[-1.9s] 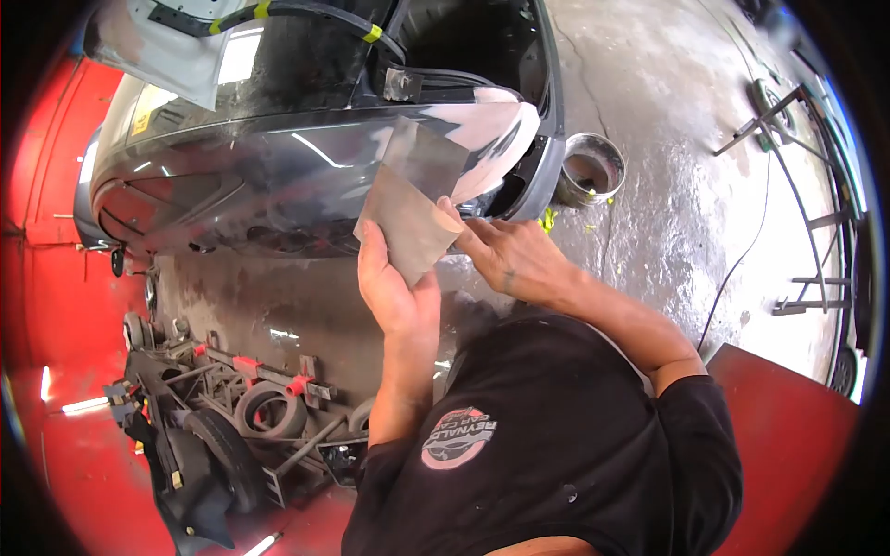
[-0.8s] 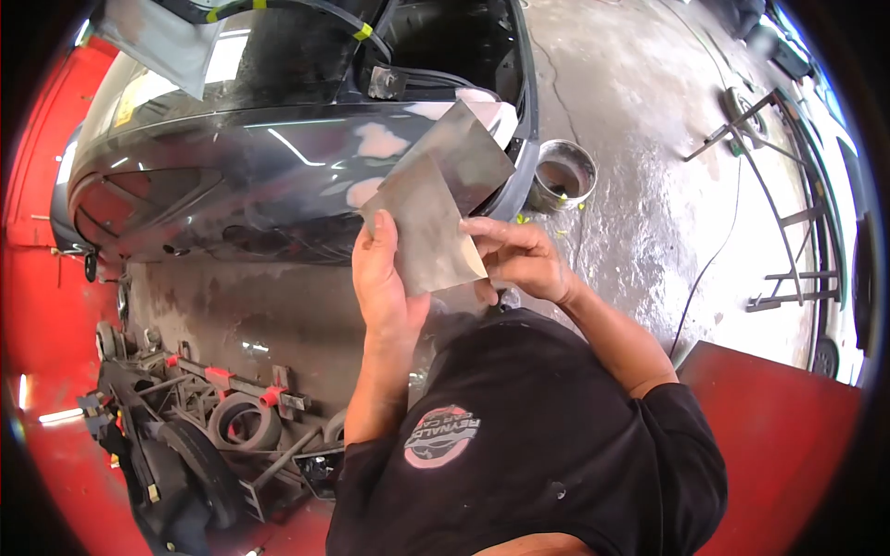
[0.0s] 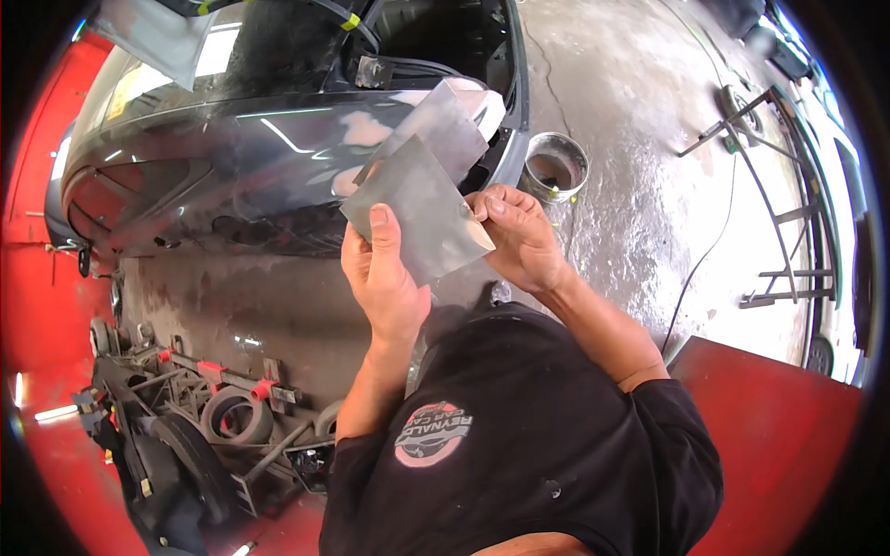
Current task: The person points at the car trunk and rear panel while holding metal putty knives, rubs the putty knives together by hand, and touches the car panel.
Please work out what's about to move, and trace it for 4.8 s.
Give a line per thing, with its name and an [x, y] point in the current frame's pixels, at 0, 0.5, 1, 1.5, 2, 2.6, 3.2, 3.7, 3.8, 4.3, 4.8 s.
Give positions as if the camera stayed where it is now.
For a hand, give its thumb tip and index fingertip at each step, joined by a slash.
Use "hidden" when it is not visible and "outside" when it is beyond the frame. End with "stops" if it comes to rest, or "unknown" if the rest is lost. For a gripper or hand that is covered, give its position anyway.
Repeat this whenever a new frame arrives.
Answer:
flat metal putty knife: [417, 211] [427, 212] [415, 193] [440, 175] [449, 173] [482, 155] [500, 166] [516, 159] [515, 158] [526, 116] [536, 174]
flat metal putty knife: [439, 135] [464, 145] [526, 146] [508, 167] [510, 163] [505, 234] [557, 181] [573, 172] [571, 173] [532, 211] [594, 171]
left hand: [374, 206]/[388, 180] [385, 203]/[408, 181] [395, 179]/[394, 162] [439, 165]/[428, 151] [447, 167]/[436, 151] [492, 143]/[476, 136] [507, 155]/[489, 136] [528, 157]/[513, 138] [525, 159]/[513, 140] [529, 105]/[520, 103] [539, 163]/[529, 149]
right hand: [494, 204]/[482, 215] [504, 187]/[472, 162] [541, 151]/[522, 134] [513, 180]/[498, 158] [512, 171]/[506, 179] [510, 206]/[500, 214] [560, 188]/[544, 176] [583, 175]/[567, 152] [575, 176]/[554, 163] [558, 188]/[534, 193] [598, 184]/[583, 169]

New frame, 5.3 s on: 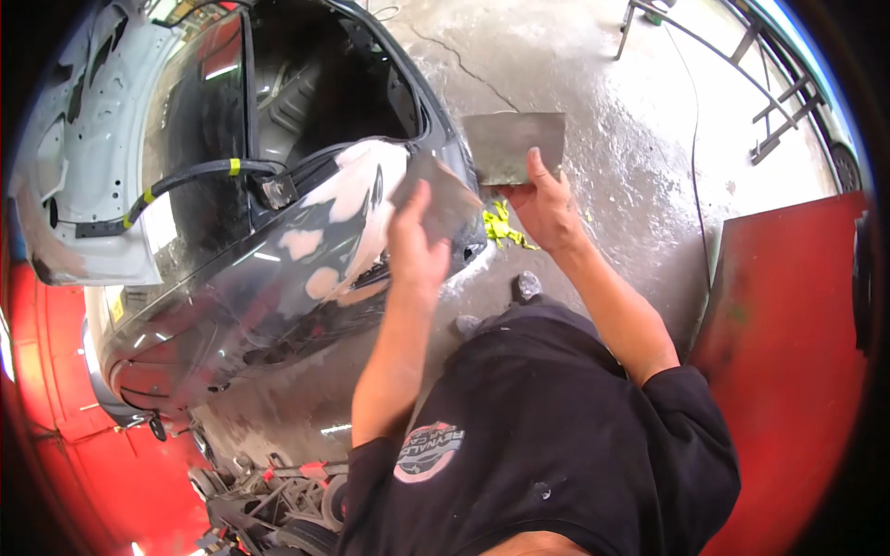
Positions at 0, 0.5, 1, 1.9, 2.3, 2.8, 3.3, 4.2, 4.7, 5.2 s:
flat metal putty knife: [438, 199] [483, 245] [474, 225] [444, 164] [436, 137] [451, 140] [450, 146] [447, 156] [440, 160] [441, 169]
flat metal putty knife: [515, 147] [496, 165] [515, 164] [497, 208] [506, 159] [472, 171] [463, 190] [464, 180] [477, 186] [480, 187]
left hand: [420, 183]/[423, 173] [474, 234]/[471, 208] [472, 212]/[460, 186] [441, 151]/[437, 146] [407, 132]/[425, 137] [426, 139]/[442, 131] [418, 145]/[447, 133] [411, 154]/[443, 141] [402, 150]/[428, 139] [410, 152]/[430, 150]
right hand: [535, 149]/[506, 138] [512, 184]/[497, 159] [531, 172]/[507, 161] [499, 207]/[492, 204] [528, 188]/[513, 155] [499, 187]/[479, 149] [490, 205]/[464, 174] [491, 196]/[468, 164] [503, 204]/[474, 170] [494, 203]/[473, 182]

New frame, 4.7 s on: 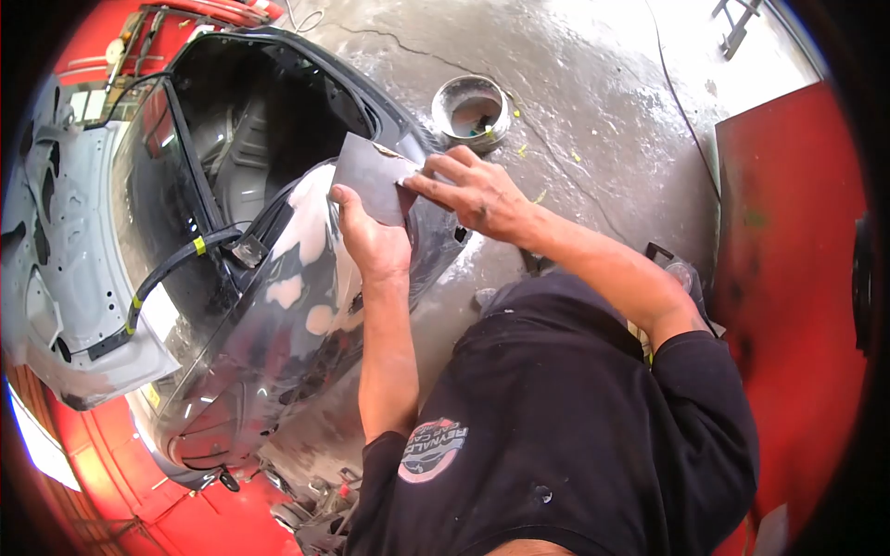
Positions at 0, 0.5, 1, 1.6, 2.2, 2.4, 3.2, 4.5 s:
flat metal putty knife: [374, 178] [379, 186] [419, 184] [434, 150] [430, 144] [453, 171] [477, 176] [445, 153]
flat metal putty knife: [420, 192] [423, 193] [477, 118] [458, 131] [440, 144] hidden hidden hidden
left hand: [328, 187]/[356, 160] [338, 185]/[363, 169] [383, 178]/[407, 168] [400, 156]/[433, 143] [416, 153]/[438, 149] [449, 174]/[461, 178] [463, 165]/[468, 165] [431, 151]/[443, 139]
right hand: [456, 199]/[409, 178] [444, 203]/[413, 191] [492, 133]/[474, 103] [451, 169]/[434, 143] [447, 155]/[431, 134] [470, 125]/[456, 106] [494, 113]/[486, 92] [509, 170]/[504, 133]

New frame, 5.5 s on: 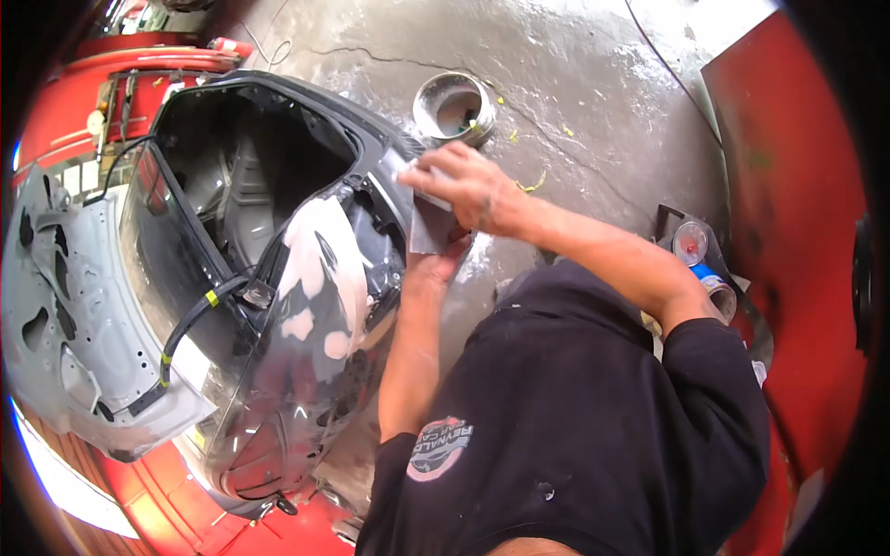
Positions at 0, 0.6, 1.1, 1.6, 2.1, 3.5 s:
flat metal putty knife: [434, 220] [430, 217] [429, 176] [398, 199] [442, 191] [438, 197]
flat metal putty knife: [427, 190] [437, 203] [479, 162] [517, 126] [480, 172] [502, 134]
left hand: [438, 195]/[439, 179] [430, 208]/[448, 198] [412, 181]/[418, 174] [385, 193]/[381, 186] [434, 177]/[422, 174] [415, 180]/[411, 176]
right hand: [443, 214]/[399, 197] [463, 203]/[427, 190] [484, 174]/[467, 140] [520, 121]/[507, 113] [486, 176]/[475, 141] [501, 151]/[490, 136]

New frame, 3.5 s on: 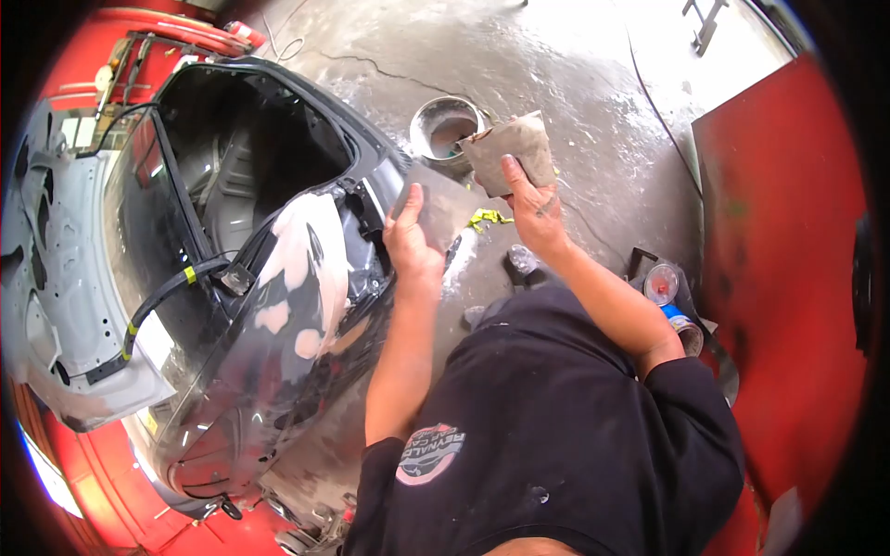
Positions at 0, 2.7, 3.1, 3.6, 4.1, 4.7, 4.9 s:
flat metal putty knife: [437, 206] [433, 223] [407, 214] [393, 218] [452, 264] [340, 245] [254, 302]
flat metal putty knife: [508, 154] [448, 228] [473, 162] [453, 226] [489, 192] [456, 259] [441, 271]
left hand: [419, 186]/[414, 183] [473, 230]/[471, 203] [404, 184]/[436, 173] [389, 182]/[408, 166] [450, 228]/[453, 220] [286, 278]/[272, 272] [217, 330]/[208, 331]
right hand: [504, 170]/[496, 155] [462, 236]/[427, 223] [487, 176]/[467, 149] [472, 233]/[451, 221] [488, 183]/[481, 173] [460, 251]/[437, 243] [444, 264]/[416, 240]

